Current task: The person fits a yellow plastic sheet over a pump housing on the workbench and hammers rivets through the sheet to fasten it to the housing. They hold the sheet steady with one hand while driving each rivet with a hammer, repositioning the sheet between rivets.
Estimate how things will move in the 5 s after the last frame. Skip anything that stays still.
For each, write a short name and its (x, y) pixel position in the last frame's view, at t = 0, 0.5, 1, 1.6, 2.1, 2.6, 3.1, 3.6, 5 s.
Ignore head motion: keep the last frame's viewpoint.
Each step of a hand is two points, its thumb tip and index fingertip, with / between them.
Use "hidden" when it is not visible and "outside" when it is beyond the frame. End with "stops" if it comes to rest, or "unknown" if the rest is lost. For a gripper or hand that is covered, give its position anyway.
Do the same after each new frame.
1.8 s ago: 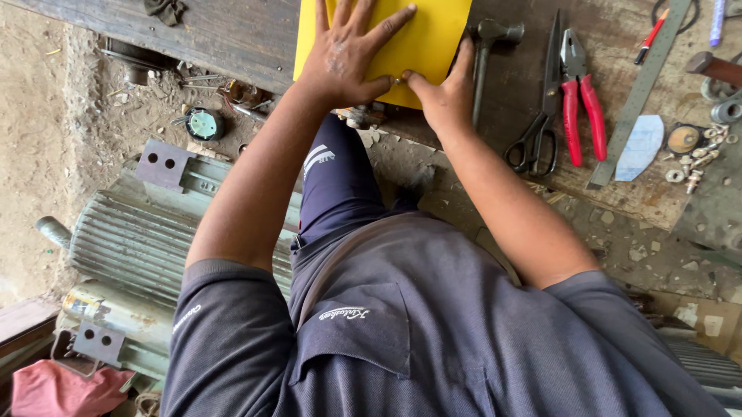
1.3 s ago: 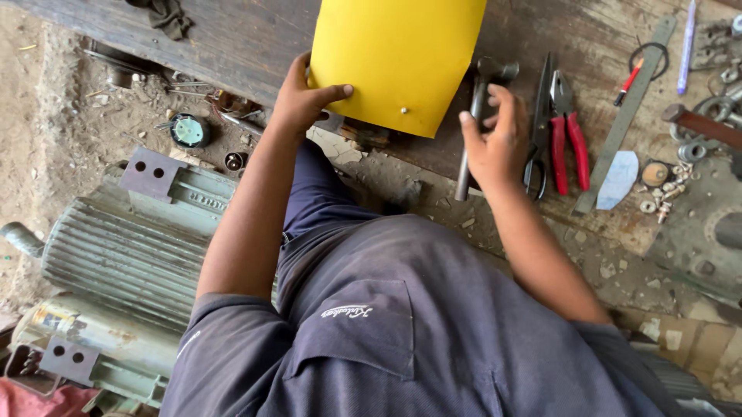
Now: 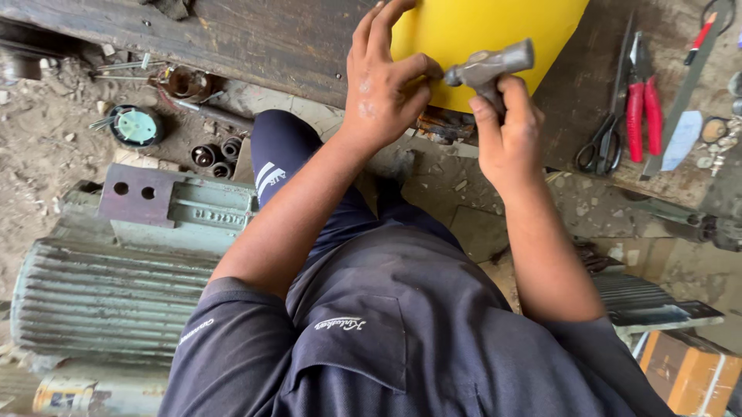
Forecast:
yellow plastic sheet: (487, 25) (487, 26) (490, 26) (489, 35) (488, 34) (487, 23) (507, 17) (503, 8) (487, 14)
metal ball-peen hammer: (496, 102) (487, 96) (491, 95) (494, 98) (495, 97) (514, 85) (497, 77) (499, 82) (512, 104)
left hand: (422, 85)/(432, 69) (429, 84)/(436, 60) (427, 82)/(437, 59) (429, 80)/(439, 53) (430, 81)/(441, 53) (432, 83)/(443, 53) stops
right hand: (477, 97)/(490, 84) (466, 93)/(484, 74) (470, 92)/(486, 78) (473, 92)/(490, 79) (471, 93)/(488, 74) (491, 86)/(501, 65) (478, 86)/(484, 64) (481, 87)/(491, 69) (485, 102)/(512, 77)

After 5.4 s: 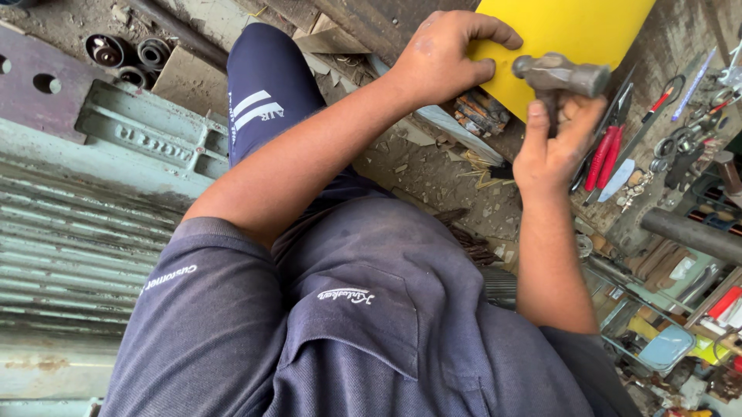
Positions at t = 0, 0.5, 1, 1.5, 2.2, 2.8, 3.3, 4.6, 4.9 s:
yellow plastic sheet: (566, 16) (567, 15) (565, 15) (566, 16) (570, 15) (570, 11) (573, 11) outside outside
metal ball-peen hammer: (551, 110) (541, 112) (535, 115) (538, 115) (559, 124) (543, 116) (543, 116) (558, 78) (563, 74)
left hand: (486, 67)/(511, 40) (489, 66)/(514, 39) (486, 67)/(511, 40) (489, 67)/(514, 40) (492, 69)/(517, 42) (497, 67)/(522, 39) (494, 67)/(521, 40) (488, 65)/(518, 26) (486, 67)/(519, 17)
right hand: (540, 105)/(573, 88) (527, 103)/(563, 85) (522, 109)/(557, 89) (524, 106)/(560, 90) (540, 113)/(583, 97) (524, 106)/(567, 89) (525, 106)/(565, 88) (543, 77)/(562, 62) (543, 73)/(563, 58)

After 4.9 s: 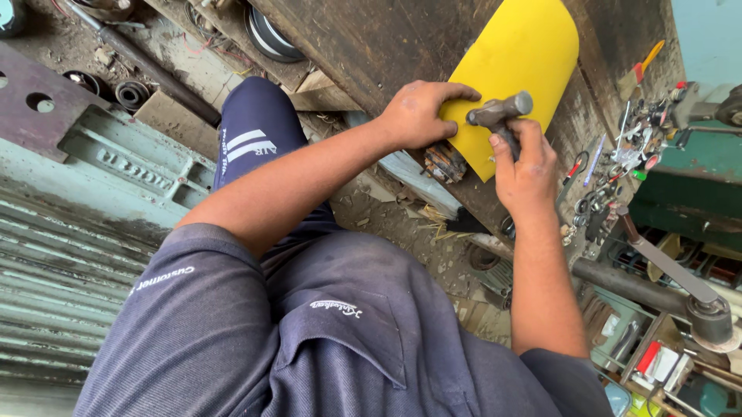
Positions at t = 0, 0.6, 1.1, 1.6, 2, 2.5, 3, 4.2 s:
metal ball-peen hammer: (508, 137) (500, 150) (482, 163) (479, 166) (482, 165) (497, 157) (497, 147) (507, 131)
right hand: (494, 135)/(507, 126) (496, 151)/(510, 139) (469, 153)/(489, 144) (467, 155)/(485, 147) (469, 156)/(489, 147) (489, 153)/(499, 143) (486, 144)/(500, 127) (497, 130)/(505, 112)

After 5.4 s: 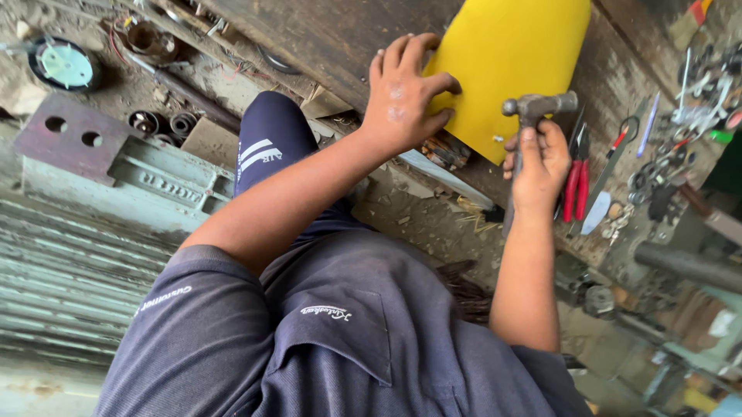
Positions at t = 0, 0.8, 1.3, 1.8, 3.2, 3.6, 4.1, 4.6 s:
yellow plastic sheet: (508, 60) (494, 81) (486, 84) (483, 87) (482, 83) (482, 88) (479, 90) (483, 84)
metal ball-peen hammer: (524, 141) (480, 125) (480, 126) (478, 128) (519, 152) (536, 154) stops
left hand: (442, 115)/(449, 90) (421, 87)/(425, 79) (419, 92)/(406, 54) (352, 52)/(324, 17) (436, 109)/(447, 104) (421, 103)/(417, 52) (422, 100)/(418, 99) (427, 100)/(422, 96)
right hand: (527, 132)/(528, 126) (472, 121)/(472, 109) (474, 123)/(472, 112) (471, 125)/(470, 115) (514, 148)/(531, 139) (455, 137)/(462, 136) (437, 118)/(443, 109) (435, 116)/(442, 109)

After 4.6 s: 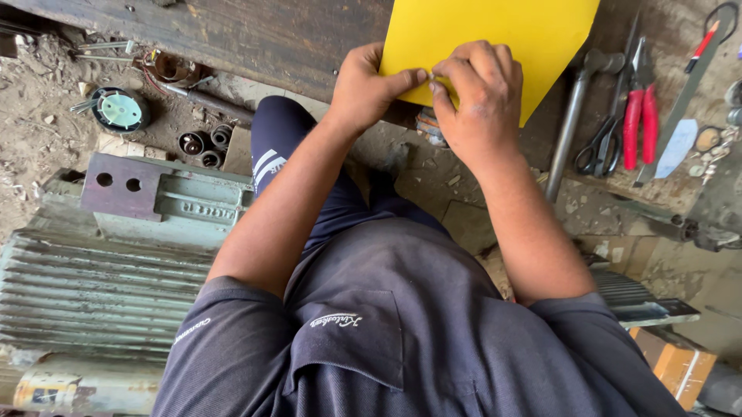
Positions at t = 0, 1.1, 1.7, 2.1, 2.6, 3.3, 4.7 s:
yellow plastic sheet: (489, 30) (478, 21) outside outside outside outside outside
metal pump housing: (430, 125) (441, 123) (457, 126) (457, 126) (457, 126) (457, 126) hidden
left hand: (421, 71)/(419, 65) (431, 40)/outside (457, 39)/outside (516, 41)/outside (501, 62)/outside (530, 35)/outside (508, 37)/outside
right hand: (437, 86)/(440, 77) (511, 66)/(601, 18) (523, 38)/(541, 10) (549, 0)/outside (531, 35)/(541, 38) (542, 46)/(545, 33) (527, 38)/(532, 31)

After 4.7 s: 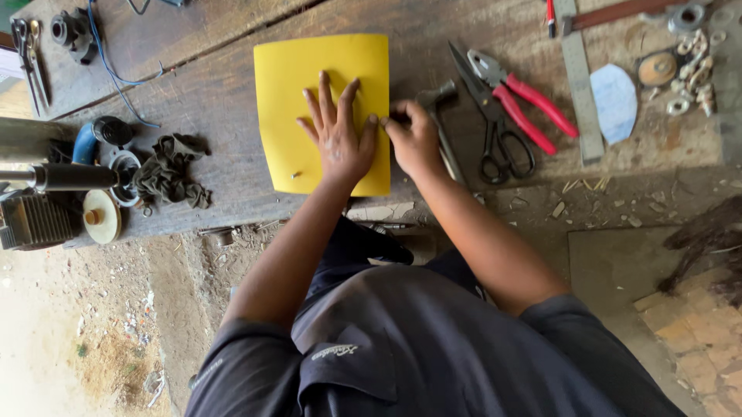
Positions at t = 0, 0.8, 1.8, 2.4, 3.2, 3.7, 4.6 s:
yellow plastic sheet: (325, 114) (318, 115) (357, 101) (367, 104) (247, 154) (260, 151) (189, 263)
metal pump housing: hidden (311, 215) (345, 205) (348, 202) (224, 235) (217, 223) (126, 239)
left hand: (373, 118)/(354, 80) (286, 132)/(288, 116) (318, 140)/(328, 125) (322, 136)/(331, 123) (216, 162)/(231, 149) (225, 147)/(241, 132) (134, 227)/(120, 196)
right hand: (379, 113)/(384, 105) (365, 100)/(381, 113) (405, 126)/(424, 108) (415, 111)/(423, 101) (270, 167)/(277, 162) (287, 184)/(298, 173) (224, 245)/(212, 214)

